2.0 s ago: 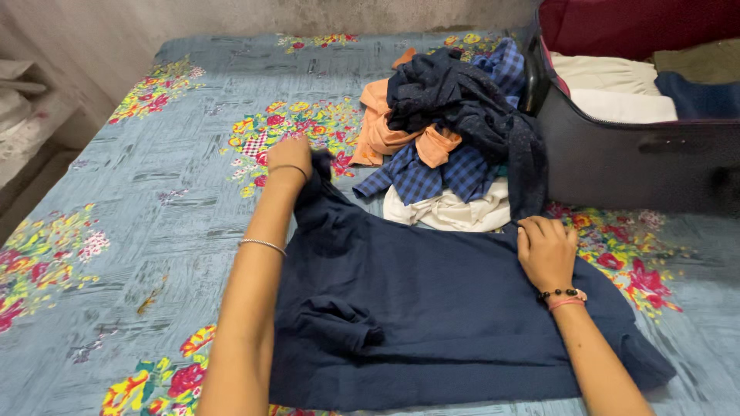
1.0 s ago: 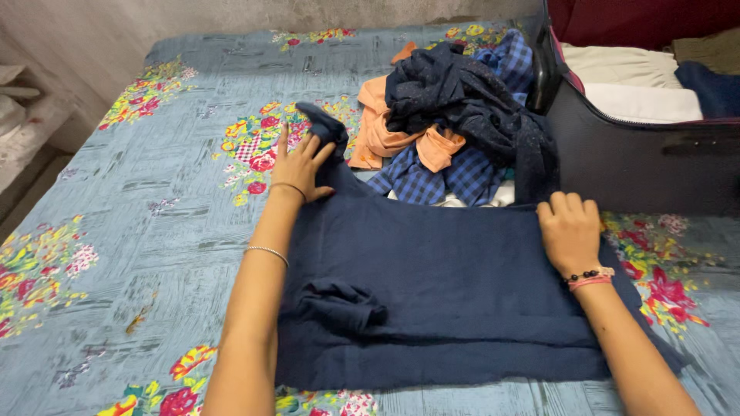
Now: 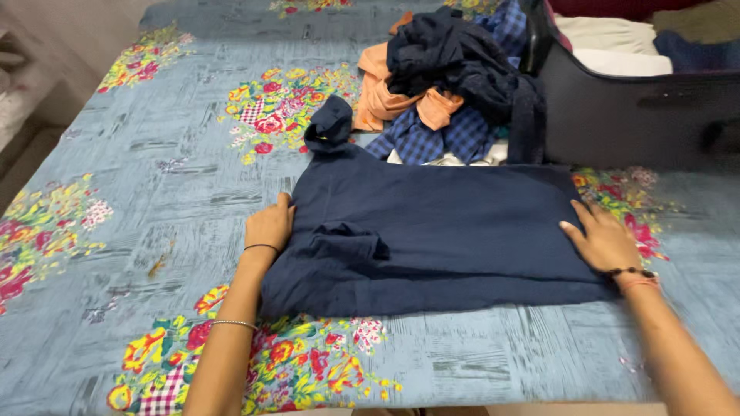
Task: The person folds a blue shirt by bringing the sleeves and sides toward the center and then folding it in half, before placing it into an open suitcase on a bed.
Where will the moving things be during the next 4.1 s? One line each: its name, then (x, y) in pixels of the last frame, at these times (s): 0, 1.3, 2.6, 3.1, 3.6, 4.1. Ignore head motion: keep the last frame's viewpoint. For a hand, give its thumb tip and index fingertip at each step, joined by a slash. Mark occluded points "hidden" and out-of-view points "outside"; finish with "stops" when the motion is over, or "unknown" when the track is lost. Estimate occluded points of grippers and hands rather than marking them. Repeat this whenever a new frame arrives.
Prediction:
navy blue long-sleeved shirt: (437, 236) (438, 253) (452, 254) (446, 262) stops
left hand: (294, 209)/(284, 202) (310, 331)/(298, 305) (488, 340)/(490, 335) (525, 393)/(575, 378) (626, 356)/(662, 342) (646, 401)/(651, 374)
right hand: (564, 225)/(576, 201) (601, 340)/(585, 318) (636, 320)/(626, 255) (652, 299)/(647, 277) (603, 258)/(604, 235) (601, 264)/(602, 240)

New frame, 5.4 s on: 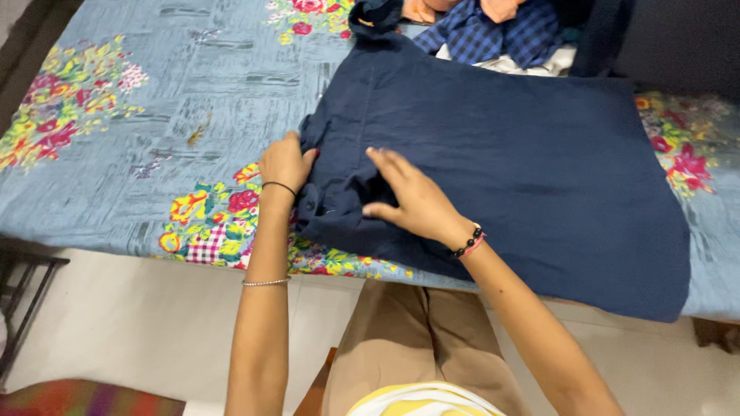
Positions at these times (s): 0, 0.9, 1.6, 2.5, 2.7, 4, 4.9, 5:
navy blue long-sleeved shirt: (491, 176) (482, 178) (482, 155) (479, 153) (478, 154) (474, 144) (485, 143) (493, 143)
left hand: (316, 152)/(294, 146) (311, 138)/(312, 167) (290, 148)/(322, 174) (305, 182)/(307, 150) (307, 183)/(300, 147) (395, 157)/(392, 151) (362, 191)/(362, 144) (340, 216)/(358, 172)
right hand: (368, 206)/(372, 154) (314, 256)/(310, 211) (368, 22)/(376, 10) (381, 110)/(397, 80) (389, 152)/(398, 147) (572, 192)/(578, 187) (640, 178)/(660, 158) (637, 213)/(644, 185)

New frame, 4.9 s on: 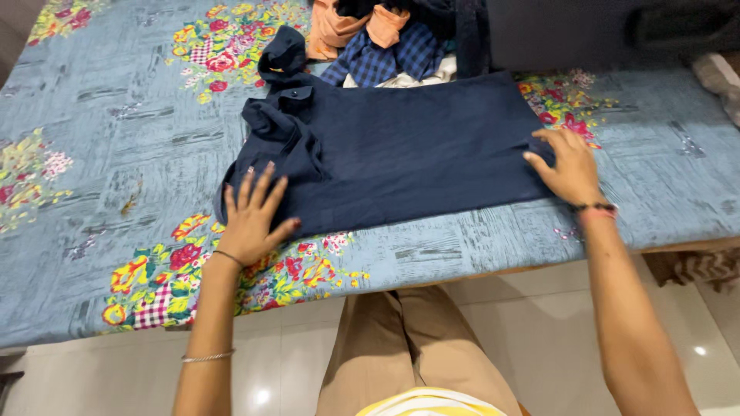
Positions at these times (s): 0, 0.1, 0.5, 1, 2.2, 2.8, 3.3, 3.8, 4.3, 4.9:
left hand: (295, 222)/(284, 180) (279, 250)/(287, 206) (251, 240)/(279, 210) (269, 240)/(268, 212) (298, 174)/(273, 154) (297, 175)/(275, 151) (294, 200)/(296, 193) (276, 216)/(280, 207) (275, 221)/(278, 218) (293, 225)/(298, 211)
right hand: (528, 157)/(538, 137) (533, 186)/(531, 162) (561, 189)/(539, 177) (553, 182)/(546, 173) (280, 118)/(271, 103) (428, 81)/(421, 71) (505, 156)/(498, 139) (537, 184)/(531, 166) (556, 189)/(542, 178) (540, 184)/(523, 165)

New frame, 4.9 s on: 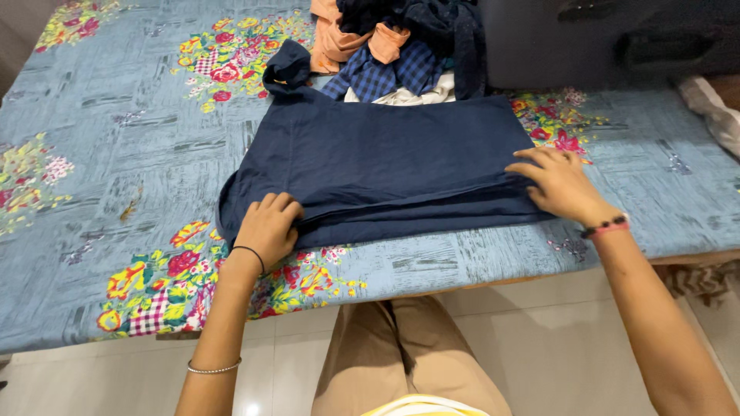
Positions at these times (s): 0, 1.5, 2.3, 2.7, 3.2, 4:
navy blue long-sleeved shirt: (387, 170) (390, 164) (389, 166) (397, 167) (399, 167) (403, 178)
left hand: (292, 227)/(298, 214) (301, 192)/(299, 188) (329, 212)/(327, 181) (277, 255)/(298, 216) (256, 245)/(287, 213) (240, 183)/(223, 183)
right hand: (533, 192)/(517, 173) (551, 161)/(558, 146) (541, 184)/(540, 160) (567, 224)/(543, 183) (593, 217)/(556, 187) (465, 141)/(471, 111)

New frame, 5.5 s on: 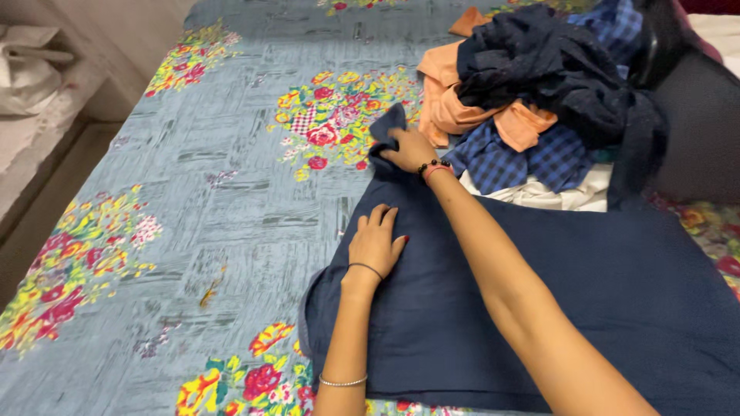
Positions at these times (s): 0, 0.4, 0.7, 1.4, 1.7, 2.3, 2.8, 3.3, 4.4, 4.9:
navy blue long-sleeved shirt: (523, 303) (527, 301) (542, 312) (541, 311) (548, 312) (556, 328) (559, 340) (528, 326) (536, 331) (521, 318)
left hand: (404, 239)/(394, 208) (385, 224)/(389, 220) (350, 200)/(369, 217) (362, 224)/(333, 214) (372, 244)/(357, 223) (355, 240)/(339, 216) (345, 250)/(342, 229) (351, 250)/(347, 244) (408, 318)/(406, 310) (347, 229)/(330, 233)
right hand: (385, 156)/(390, 134) (429, 140)/(427, 133) (456, 240)/(454, 228) (428, 358)/(430, 337) (443, 344)/(451, 326) (413, 381)/(411, 367) (449, 381)/(439, 348) (680, 328)/(681, 302) (729, 326)/(706, 302) (704, 261)/(720, 263)

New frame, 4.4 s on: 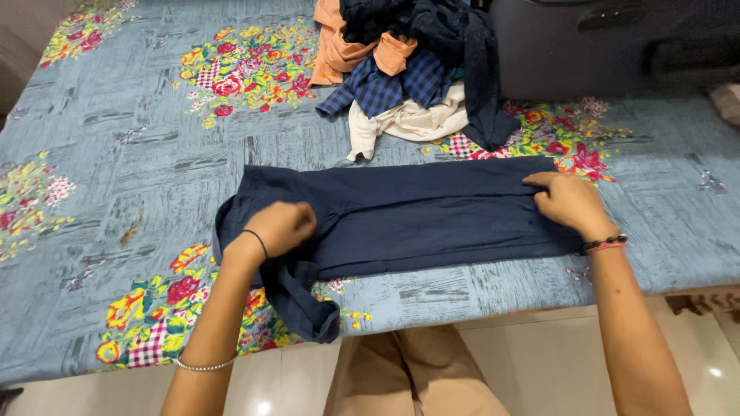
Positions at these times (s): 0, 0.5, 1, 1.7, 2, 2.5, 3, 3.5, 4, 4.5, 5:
left hand: (308, 221)/(308, 217) (261, 168)/(248, 175) (264, 172)/(251, 173) (296, 242)/(301, 218) (296, 249)/(310, 223) (294, 185)/(296, 192) (299, 172)/(295, 182) (301, 181)/(290, 190) stops
right hand: (543, 190)/(530, 177) (534, 150)/(546, 150) (532, 144)/(547, 146) (385, 295)/(375, 257) (326, 344)/(309, 315) (367, 171)/(367, 177) (406, 134)/(420, 134) (329, 209)/(330, 209) (329, 214)/(336, 198) (338, 198)/(337, 214) (337, 201)/(344, 204)

